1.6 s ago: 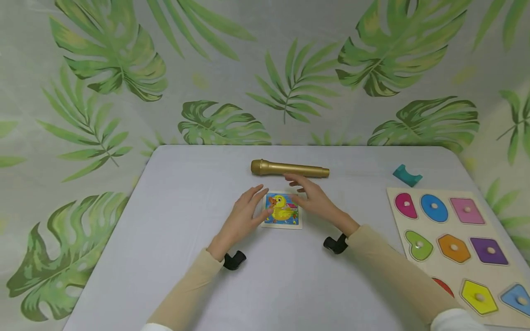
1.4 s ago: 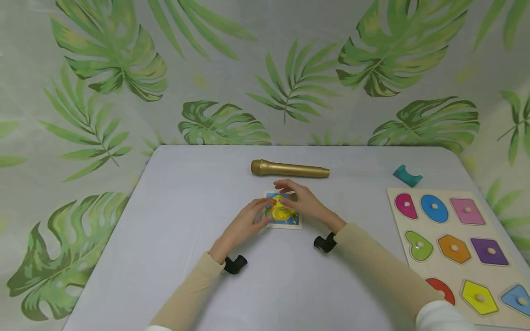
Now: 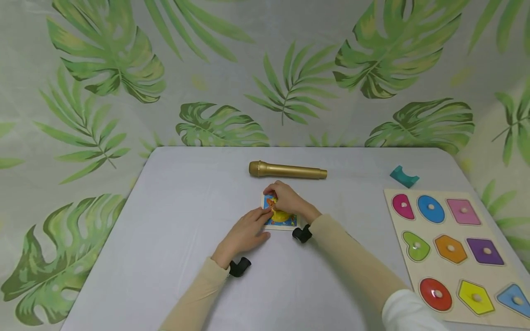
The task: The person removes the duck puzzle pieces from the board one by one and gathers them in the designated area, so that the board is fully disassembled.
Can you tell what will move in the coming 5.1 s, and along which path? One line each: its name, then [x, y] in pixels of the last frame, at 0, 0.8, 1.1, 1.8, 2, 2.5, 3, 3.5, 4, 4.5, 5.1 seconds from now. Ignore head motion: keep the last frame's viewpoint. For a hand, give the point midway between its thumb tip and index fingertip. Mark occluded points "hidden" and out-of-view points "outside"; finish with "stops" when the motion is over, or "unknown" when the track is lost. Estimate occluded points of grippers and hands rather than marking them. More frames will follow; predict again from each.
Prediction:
blue puzzle piece with duck beak: [269, 200] [269, 199] [270, 198] [312, 197] [314, 199] [311, 200] hidden hidden hidden hidden [310, 201]
puzzle piece with duck head: [280, 200] [280, 200] [280, 200] [280, 200] [280, 200] [280, 200] [280, 200] [280, 201] [280, 200] [281, 198] [291, 195]
right hand: [273, 200] [270, 198] [271, 196] [313, 193] [315, 195] [312, 196] [303, 195] [281, 200] [281, 201] [283, 197] [297, 189]

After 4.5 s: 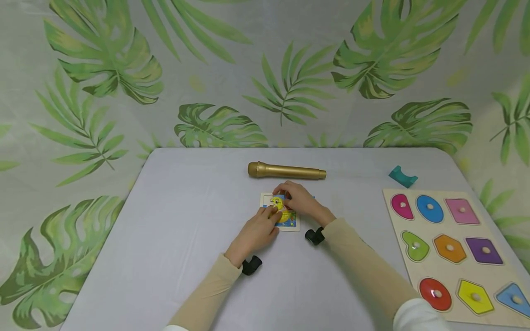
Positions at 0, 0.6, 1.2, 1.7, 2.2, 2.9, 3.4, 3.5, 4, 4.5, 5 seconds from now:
puzzle piece with duck head: [280, 199] [290, 195] [324, 198] stops
blue and green corner puzzle piece: [290, 201] [290, 201] [290, 201] [290, 201] [290, 201] [291, 201] [290, 202] [290, 202] [291, 199] [314, 197] [340, 201]
right hand: [282, 197] [296, 189] [329, 192] [327, 197] [328, 197] [291, 203] [292, 205] [292, 204] [292, 198] [316, 192] [343, 198]

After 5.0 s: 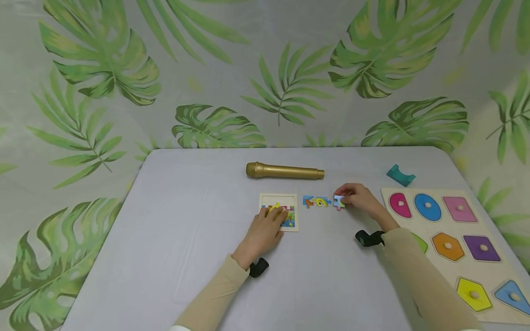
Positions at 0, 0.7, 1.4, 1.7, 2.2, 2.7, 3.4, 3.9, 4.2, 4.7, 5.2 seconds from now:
puzzle piece with pink patch: [291, 211] [291, 211] [291, 211] [289, 210] [289, 210] [290, 209] [333, 209] [337, 215] stops
right hand: [341, 197] [338, 198] [300, 204] [295, 207] [293, 206] [293, 205] [336, 201] [341, 208] [340, 209] [322, 203] [289, 207]

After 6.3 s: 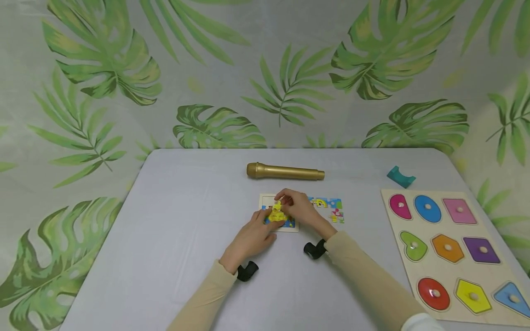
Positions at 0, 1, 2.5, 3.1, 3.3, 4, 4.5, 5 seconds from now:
yellow duck body puzzle piece: [277, 210] [326, 212] stops
blue puzzle piece with duck chest: [266, 209] [266, 209] [266, 209] [266, 209] [268, 211] [269, 209] [300, 207] [308, 213]
left hand: [283, 228] [283, 227] [273, 228] stops
right hand: [284, 203] [329, 206] [316, 208] [277, 209] [276, 209] [276, 204] [304, 202] [313, 207]

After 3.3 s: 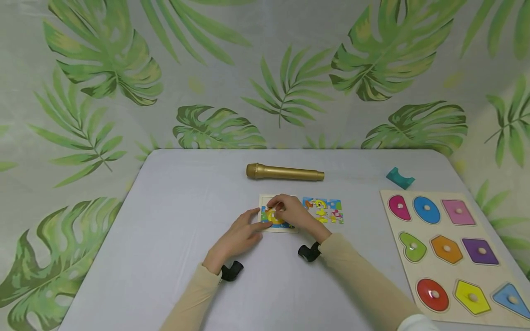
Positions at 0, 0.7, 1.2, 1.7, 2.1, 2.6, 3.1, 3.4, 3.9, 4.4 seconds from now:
blue puzzle piece with duck chest: [267, 211] [269, 210] [300, 208] [308, 214] [307, 214] [307, 214] hidden hidden hidden hidden
left hand: [269, 229] [270, 229] [270, 228] [270, 229] [270, 228] [272, 228] [282, 230] stops
right hand: [275, 210] [275, 205] [304, 202] [312, 208] [311, 210] [311, 209] [292, 217] [292, 215] [291, 218] [302, 213]

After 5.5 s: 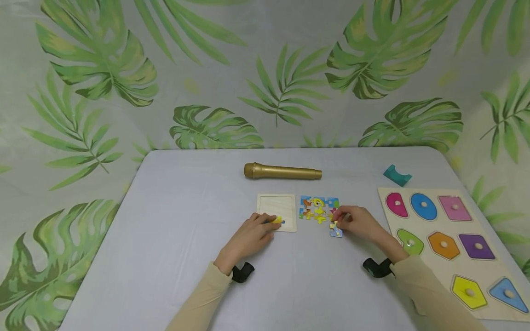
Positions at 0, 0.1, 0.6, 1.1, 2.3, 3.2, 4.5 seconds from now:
yellow and blue edge puzzle piece: [278, 221] [278, 221] [278, 221] [278, 221] [278, 220] [318, 217] [319, 229]
right hand: [338, 221] [338, 222] [330, 217] [289, 216] [282, 215] [323, 209] [315, 218]

